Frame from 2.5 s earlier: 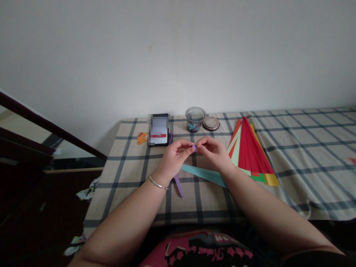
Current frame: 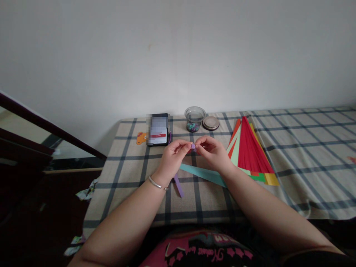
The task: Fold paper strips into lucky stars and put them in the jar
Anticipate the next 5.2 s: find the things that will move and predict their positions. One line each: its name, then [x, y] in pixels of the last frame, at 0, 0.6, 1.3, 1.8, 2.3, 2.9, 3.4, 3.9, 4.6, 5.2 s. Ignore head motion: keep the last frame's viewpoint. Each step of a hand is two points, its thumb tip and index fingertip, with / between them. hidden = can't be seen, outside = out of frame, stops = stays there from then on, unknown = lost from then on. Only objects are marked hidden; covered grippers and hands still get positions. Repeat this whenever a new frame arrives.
purple paper lucky star: [193, 147] [193, 145] [192, 147] [194, 147] [192, 145] [192, 146] [193, 146] [203, 134] [201, 116] [194, 127]
long purple paper strip: [177, 182] [177, 182] [177, 182] [177, 182] [177, 182] [177, 182] [177, 182] [177, 182] [177, 182] [174, 174]
left hand: [192, 145]/[192, 144] [193, 145]/[192, 144] [192, 145]/[192, 144] [195, 148]/[192, 147] [191, 145]/[192, 143] [189, 145]/[190, 144] [189, 145]/[192, 145] [183, 142]/[186, 141] [184, 143]/[188, 143] [176, 141]/[175, 138]
right hand: [194, 145]/[196, 147] [194, 146]/[195, 147] [193, 147]/[196, 148] [194, 147]/[196, 149] [196, 144]/[195, 144] [193, 148]/[194, 146] [194, 147]/[195, 146] [202, 133]/[205, 135] [198, 114]/[202, 117] [197, 124]/[200, 120]

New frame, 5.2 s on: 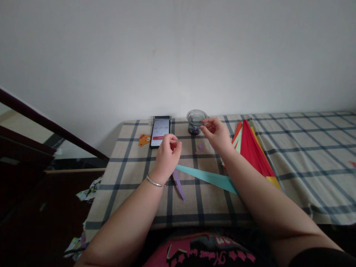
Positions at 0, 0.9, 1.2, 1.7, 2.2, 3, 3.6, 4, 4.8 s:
long purple paper strip: [176, 177] [174, 177] [190, 146] [192, 151] [191, 148] [191, 144] [192, 154] [196, 151] [195, 156]
left hand: [179, 143]/[177, 140] [180, 149]/[182, 147] [185, 149]/[185, 149] [188, 152]/[190, 154] [189, 149]/[188, 149] [188, 146]/[186, 147] [183, 144]/[184, 142] [193, 151]/[192, 143] [190, 150]/[191, 147]
right hand: [200, 127]/[202, 123] [195, 145]/[195, 145] [192, 147]/[192, 149] [191, 145]/[194, 150] [194, 142]/[190, 147] [194, 144]/[191, 149] [198, 143]/[192, 148] [195, 147]/[197, 156] [195, 149]/[192, 147]

